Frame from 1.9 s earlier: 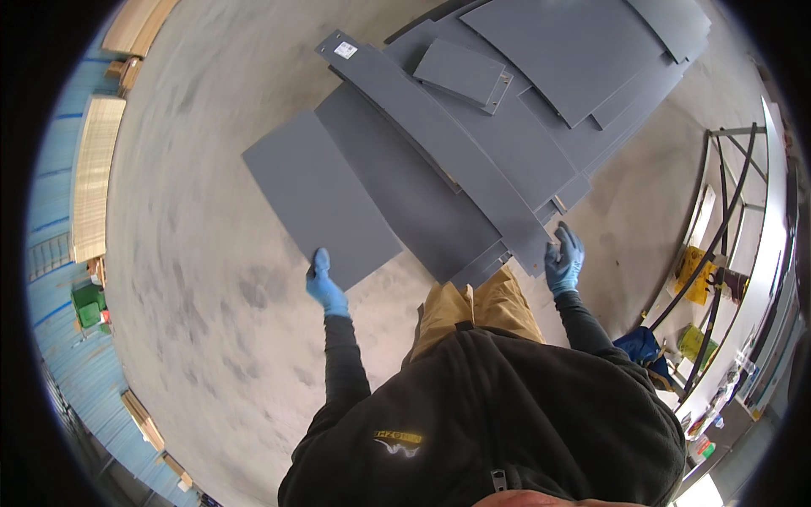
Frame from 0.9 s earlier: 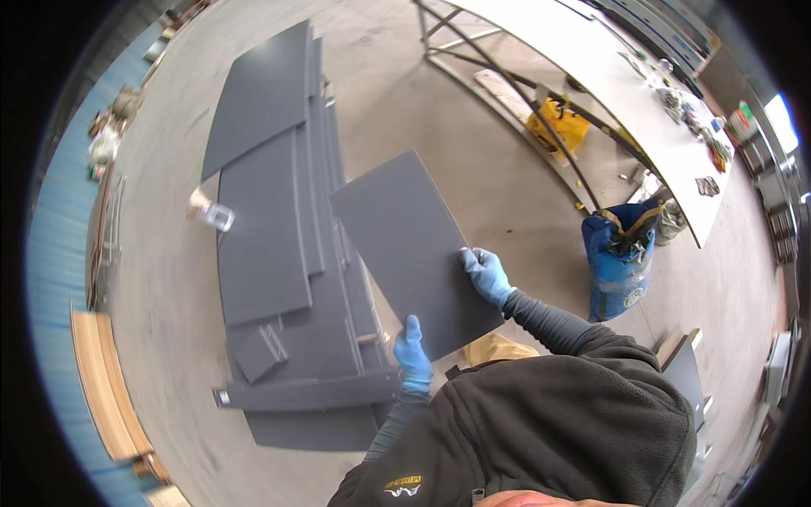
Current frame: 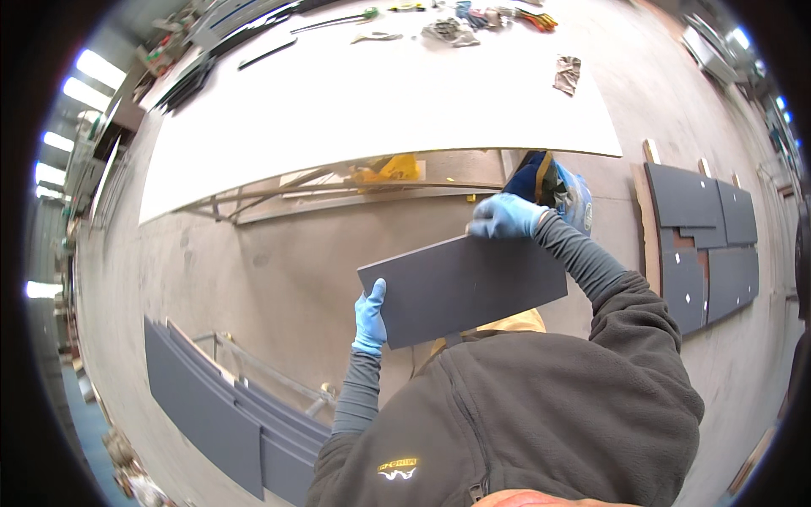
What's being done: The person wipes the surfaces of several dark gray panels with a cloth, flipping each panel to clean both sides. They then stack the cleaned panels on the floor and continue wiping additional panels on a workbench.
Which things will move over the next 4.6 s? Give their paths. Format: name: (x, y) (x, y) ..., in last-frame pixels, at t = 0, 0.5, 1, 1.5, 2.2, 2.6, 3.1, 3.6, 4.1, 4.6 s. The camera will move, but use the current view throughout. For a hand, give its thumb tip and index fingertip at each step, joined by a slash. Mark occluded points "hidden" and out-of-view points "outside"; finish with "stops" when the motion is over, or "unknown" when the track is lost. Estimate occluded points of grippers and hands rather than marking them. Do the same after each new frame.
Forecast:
dark gray rectangular panel: (463, 286) (483, 148) (483, 133) (490, 132) (484, 135) (488, 137) (487, 135) (475, 135) (483, 135) (483, 132)
beige wiping cloth: (566, 75) (566, 75) (567, 80) (472, 113) (566, 116) (452, 129) (447, 142) (501, 110) (541, 115) (531, 128)
left hand: (378, 282)/(390, 278) (405, 140)/(419, 149) (415, 117)/(428, 129) stops
right hand: (470, 229)/(478, 225) (547, 69)/(559, 61) (564, 69)/(570, 64) (477, 112)/(475, 102) (568, 115)/(567, 110) (443, 133)/(443, 118) (435, 140)/(438, 126) (482, 113)/(485, 100) (530, 117)/(532, 108) (520, 136)/(523, 123)

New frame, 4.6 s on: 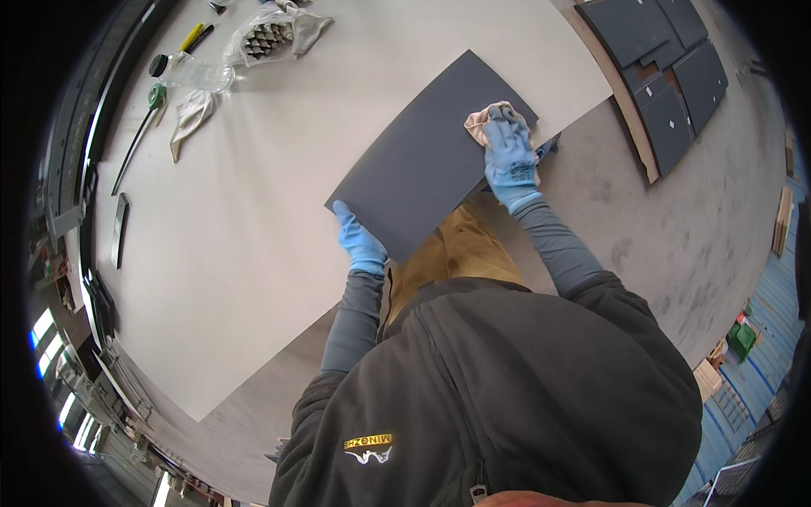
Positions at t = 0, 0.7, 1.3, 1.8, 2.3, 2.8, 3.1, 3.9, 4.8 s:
beige wiping cloth: (494, 125) (483, 138) (465, 140) (473, 128) (487, 63) (375, 201) (389, 210) (445, 79) (389, 218)
left hand: (337, 203)/(364, 195) (336, 203)/(364, 195) (335, 204)/(362, 196) (338, 202)/(363, 196) (339, 203)/(365, 197) (311, 224)/(351, 194) (310, 223)/(369, 195) (336, 207)/(364, 189) (320, 221)/(360, 203)
right hand: (488, 151)/(484, 130) (487, 157)/(485, 135) (463, 164)/(459, 141) (467, 158)/(465, 135) (475, 71)/(473, 53) (356, 234)/(334, 223) (378, 237)/(352, 229) (436, 90)/(430, 76) (388, 246)/(361, 238)

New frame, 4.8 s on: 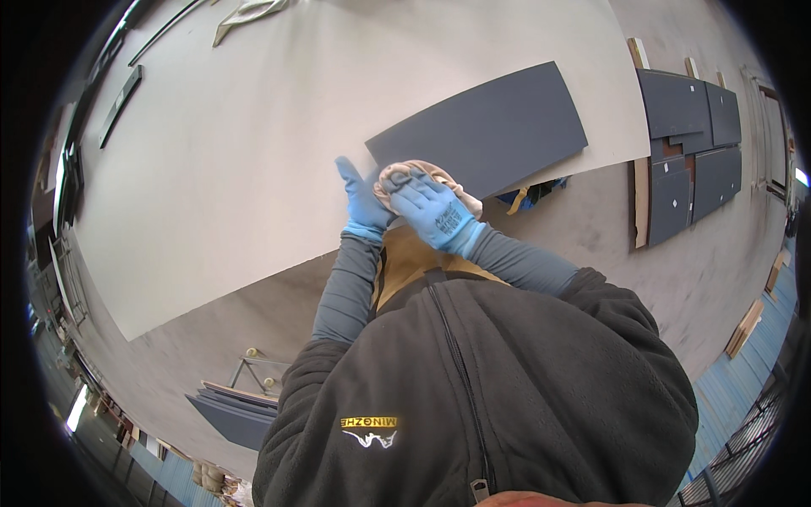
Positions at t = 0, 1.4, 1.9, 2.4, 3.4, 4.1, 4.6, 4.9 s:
dark gray rectangular panel: (482, 139) (483, 122) (678, 92) (603, 107) (490, 100) (502, 104) (495, 107) (491, 109)
beige wiping cloth: (422, 181) (609, 199) (634, 177) (625, 161) (610, 69) (456, 106) (472, 89) (495, 66)
left hand: (347, 159)/(397, 156) (377, 117)/(396, 115) (642, 86)/(667, 63) (560, 139)/(601, 126) (408, 148)/(415, 139) (411, 153)/(412, 149) stops
right hand: (409, 208)/(387, 190) (630, 199)/(617, 185) (650, 180)/(641, 166) (646, 158)/(636, 146) (612, 82)/(608, 71) (460, 109)/(460, 85) (450, 112)/(446, 93) (477, 71)/(478, 43)

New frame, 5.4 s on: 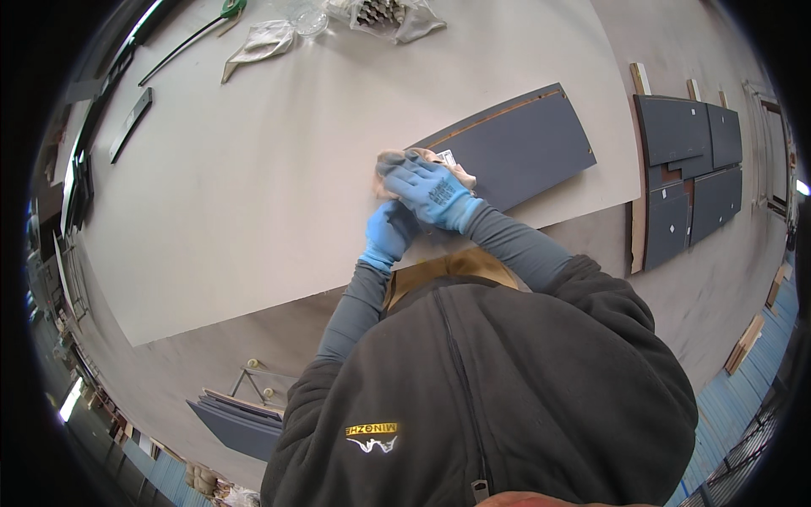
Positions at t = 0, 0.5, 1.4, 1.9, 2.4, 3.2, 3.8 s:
beige wiping cloth: (412, 170) (446, 226) (465, 136) (434, 212) (600, 134) (573, 96) (620, 105)
left hand: (392, 203)/(410, 198) (388, 184)/(414, 184) (371, 180)/(412, 189) (375, 179)/(417, 192) (399, 182)/(412, 188) (391, 187)/(408, 192) (387, 187)/(401, 191)
right hand: (410, 198)/(392, 184) (439, 256)/(427, 250) (452, 150)/(458, 121) (430, 235)/(409, 223) (604, 128)/(610, 112) (573, 110)/(579, 92) (623, 111)/(630, 96)

